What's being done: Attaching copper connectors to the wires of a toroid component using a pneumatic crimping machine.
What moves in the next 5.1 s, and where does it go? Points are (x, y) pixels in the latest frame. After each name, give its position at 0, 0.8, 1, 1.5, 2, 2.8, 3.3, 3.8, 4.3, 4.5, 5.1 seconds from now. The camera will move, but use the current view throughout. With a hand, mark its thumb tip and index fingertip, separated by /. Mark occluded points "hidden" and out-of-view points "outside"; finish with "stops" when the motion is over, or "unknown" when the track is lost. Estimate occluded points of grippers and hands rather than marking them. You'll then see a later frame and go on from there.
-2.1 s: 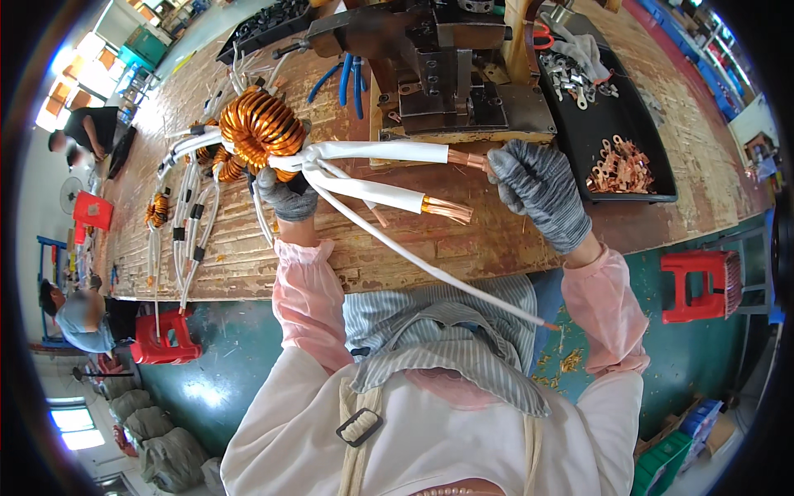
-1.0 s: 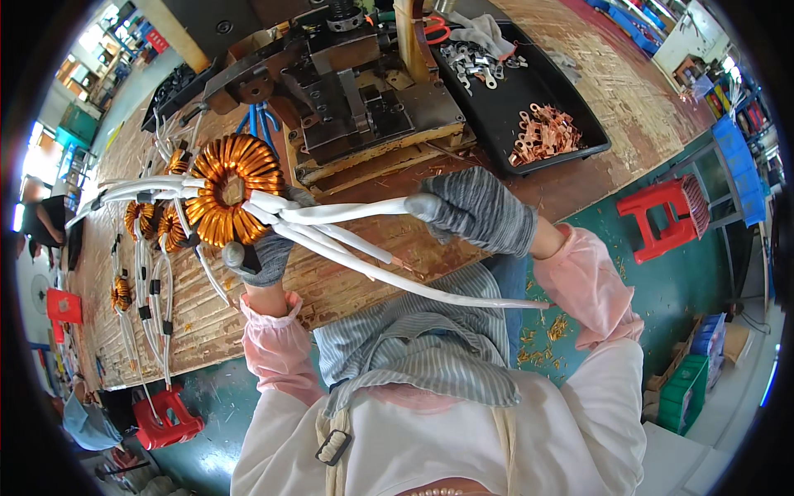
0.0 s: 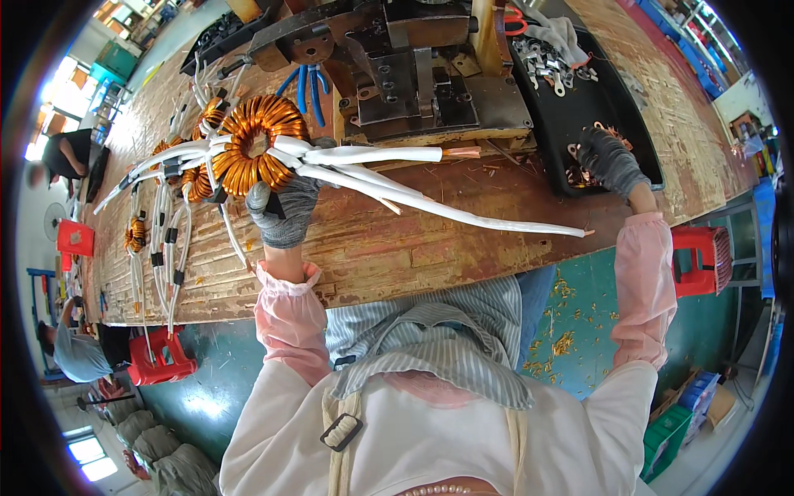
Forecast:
copper toroid coil with white leads: (259, 144) (251, 147) (250, 148) (251, 144) (250, 128) (231, 132) (230, 136) (241, 135) (250, 192) (255, 196) (265, 210)
copper ring connector: hidden (463, 152) (458, 152) (455, 137) (435, 108) (415, 99) (417, 100) (472, 132) hidden hidden hidden
left hand: (253, 190)/(286, 136) (242, 195)/(276, 139) (242, 197)/(278, 140) (243, 183)/(275, 136) (228, 160)/(263, 126) (224, 148)/(253, 121) (224, 149)/(253, 123) (214, 185)/(244, 140) (239, 248)/(259, 187) (244, 255)/(269, 193) (255, 277)/(282, 206)
right hand: (582, 153)/(581, 142) (474, 153)/(462, 142) (469, 151)/(455, 139) (485, 130)/(468, 121) (464, 98)/(450, 93) (466, 72)/(458, 73) (532, 70)/(517, 62) (504, 145)/(498, 117) (459, 205)/(455, 201) (481, 210)/(463, 209) (490, 252)/(459, 248)

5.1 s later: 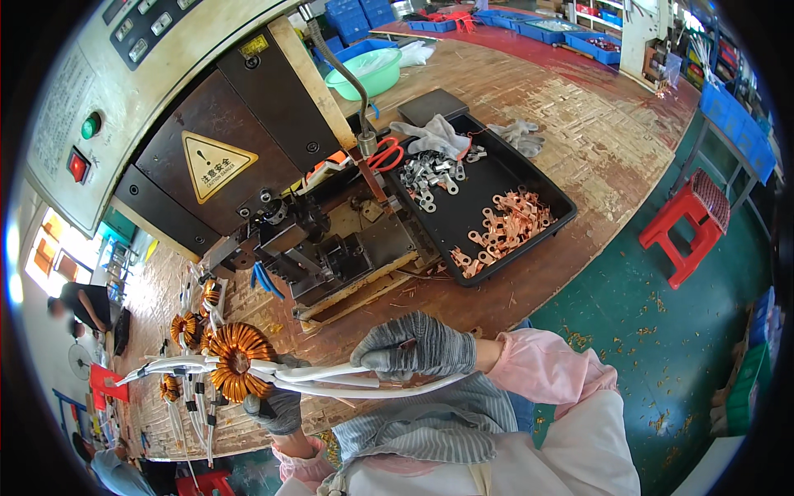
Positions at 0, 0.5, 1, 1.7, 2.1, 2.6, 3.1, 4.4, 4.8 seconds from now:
copper toroid coil with white leads: (239, 361) (238, 363) (234, 363) (233, 369) (232, 368) (233, 368) (234, 366) (227, 348) (225, 343)
copper ring connector: hidden hidden hidden (408, 367) (408, 377) (406, 366) (410, 353) (369, 306) (369, 298)
left hand: (250, 402)/(260, 358) (249, 403)/(257, 360) (249, 402)/(258, 360) (250, 414)/(260, 368) (250, 409)/(264, 367) (255, 410)/(267, 370) (259, 405)/(275, 365) (247, 372)/(256, 336) (242, 369)/(248, 332)
right hand: (370, 362)/(357, 364) (364, 361)/(357, 358) (372, 356)/(358, 348) (383, 330)/(372, 387) (377, 347)/(387, 396) (375, 335)/(395, 384) (382, 319)/(400, 371) (378, 299)/(387, 313) (379, 290)/(386, 304)

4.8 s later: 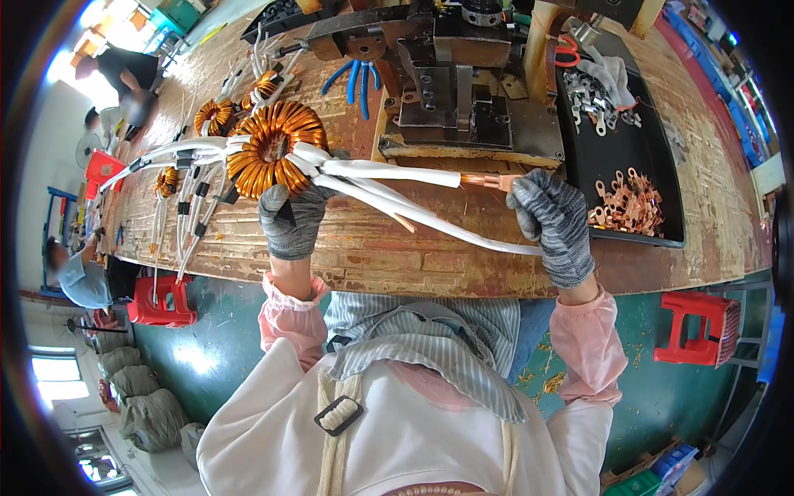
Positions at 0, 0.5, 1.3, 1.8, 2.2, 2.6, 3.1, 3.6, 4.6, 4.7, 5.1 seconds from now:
copper toroid coil with white leads: (275, 149) (323, 156) (612, 178) (697, 266) (715, 181) (721, 159) stops
copper toroid coil with white leads: (264, 86) (264, 86) (264, 86) (264, 86) (264, 86) (264, 86) (261, 92) (271, 140) (230, 176) (182, 209) (163, 336)
left hand: (274, 190)/(302, 144) (317, 215)/(328, 188) (510, 408)/(527, 223) (423, 334)/(436, 263) (336, 265)/(330, 214) (259, 168)/(250, 152) (268, 132)/(256, 120) (233, 238)/(238, 216) (216, 178)/(205, 155) (167, 216)/(153, 192) (150, 334)/(129, 318)
right hand: (519, 182)/(512, 201) (430, 259)/(435, 184) (547, 299)/(542, 289) (661, 318)/(654, 314) (728, 215)/(737, 217) (635, 223)/(639, 211) (617, 211)/(611, 201) (618, 213)/(612, 205) (608, 219)/(610, 214) (608, 217)/(611, 212) (295, 405)/(271, 398)

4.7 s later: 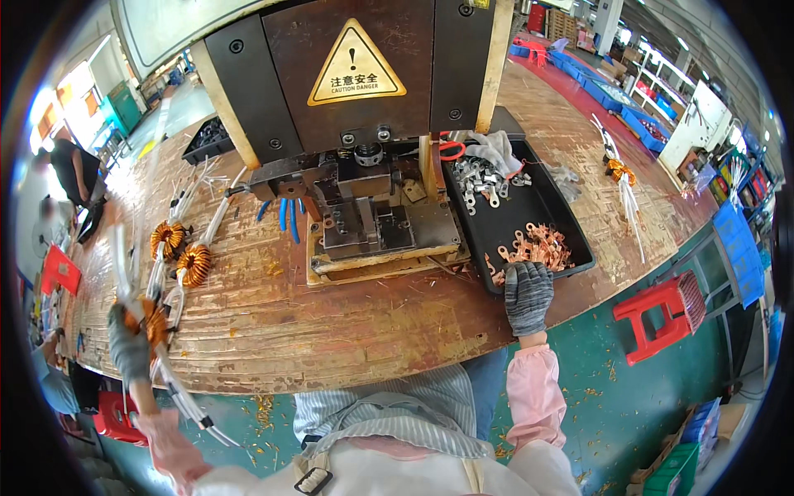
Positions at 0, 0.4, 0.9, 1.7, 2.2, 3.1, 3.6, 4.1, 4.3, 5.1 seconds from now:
copper toroid coil with white leads: (146, 325) (144, 441) (217, 380) (228, 306) (240, 361) (241, 327) (224, 337) (201, 268) (226, 250) (227, 242)
left hand: (136, 329)/(122, 304) (133, 438)/(112, 418) (202, 406)/(201, 391) (262, 379)/(281, 305) (261, 374)/(267, 318) (242, 380)/(254, 315) (227, 360)/(240, 315) (241, 269)/(263, 271) (222, 298)/(247, 247) (224, 284)/(252, 239)
right hand: (513, 271)/(514, 266) (288, 479)/(266, 474) (286, 397)/(275, 365) (344, 398)/(351, 351) (391, 377)/(371, 360) (404, 367)/(400, 358) (421, 362)/(431, 366) (507, 243)/(515, 234) (511, 245)/(512, 230) (409, 277)/(407, 263)

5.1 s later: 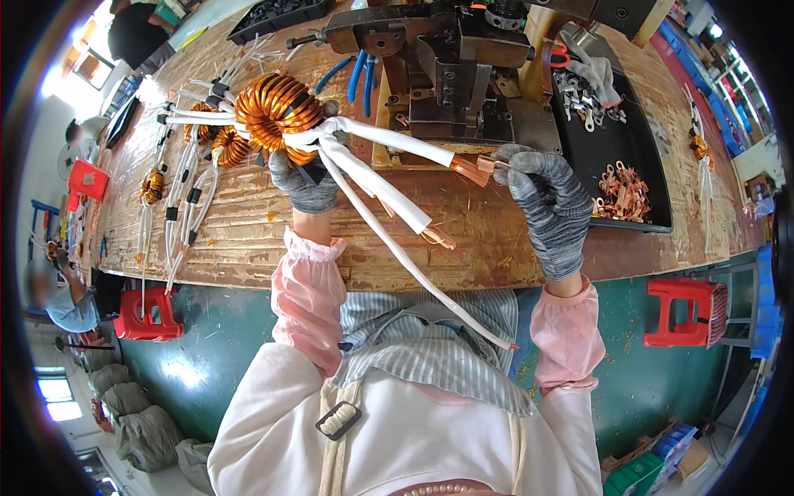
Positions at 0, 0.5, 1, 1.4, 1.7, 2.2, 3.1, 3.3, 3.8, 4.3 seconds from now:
copper toroid coil with white leads: (278, 113) (278, 114) (281, 110) (283, 110) (288, 107) (288, 107) (278, 114) (262, 120) (291, 177) (313, 172)
copper ring connector: (490, 165) (481, 175) (492, 142) (479, 123) (477, 118) (479, 109) (472, 110) (484, 155) hidden hidden
left hand: (271, 156)/(314, 104) (267, 157)/(304, 104) (278, 155)/(308, 103) (276, 150)/(303, 106) (280, 145)/(303, 104) (276, 143)/(298, 110) (276, 144)/(300, 108) (259, 161)/(280, 114) (265, 217)/(314, 133) (319, 257)/(360, 170)
right hand: (516, 178)/(519, 161) (501, 186)/(500, 169) (520, 145)/(510, 133) (507, 123)/(500, 110) (501, 119)/(495, 108) (498, 107)/(491, 102) (537, 164)/(539, 140) (427, 201)/(426, 167) (478, 258)/(493, 247) (506, 241)/(526, 242)

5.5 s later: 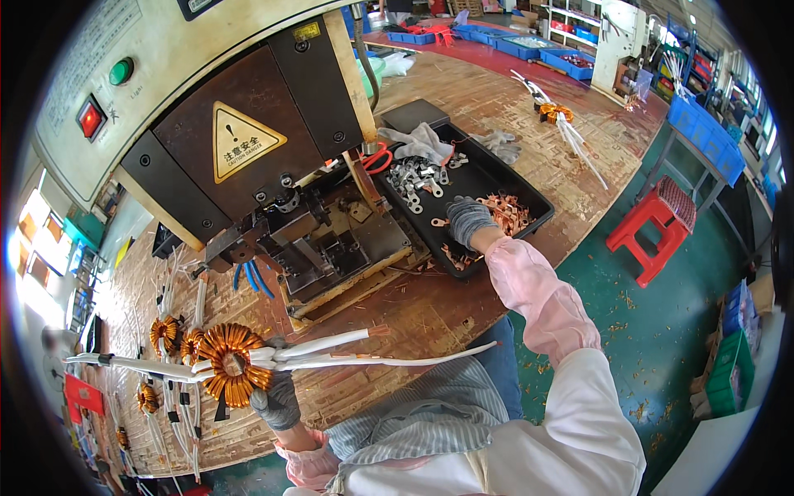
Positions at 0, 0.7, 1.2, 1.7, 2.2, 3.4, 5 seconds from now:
copper toroid coil with white leads: (233, 363) (242, 367) (239, 380) (235, 379) (239, 370) (231, 364) (221, 359)
copper ring connector: hidden (377, 276) (406, 294) (411, 315) (375, 330) (383, 335) (357, 360)
left hand: (255, 396)/(253, 348) (272, 402)/(264, 351) (268, 417)/(261, 363) (263, 413)/(261, 360) (259, 396)/(258, 350) (257, 391)/(250, 344) (228, 387)/(231, 340)
right hand: (454, 223)/(451, 210) (396, 278)/(391, 268) (420, 307)/(413, 295) (420, 313)/(415, 301) (390, 327)/(373, 319) (394, 329)/(384, 325) (367, 362)/(354, 352)

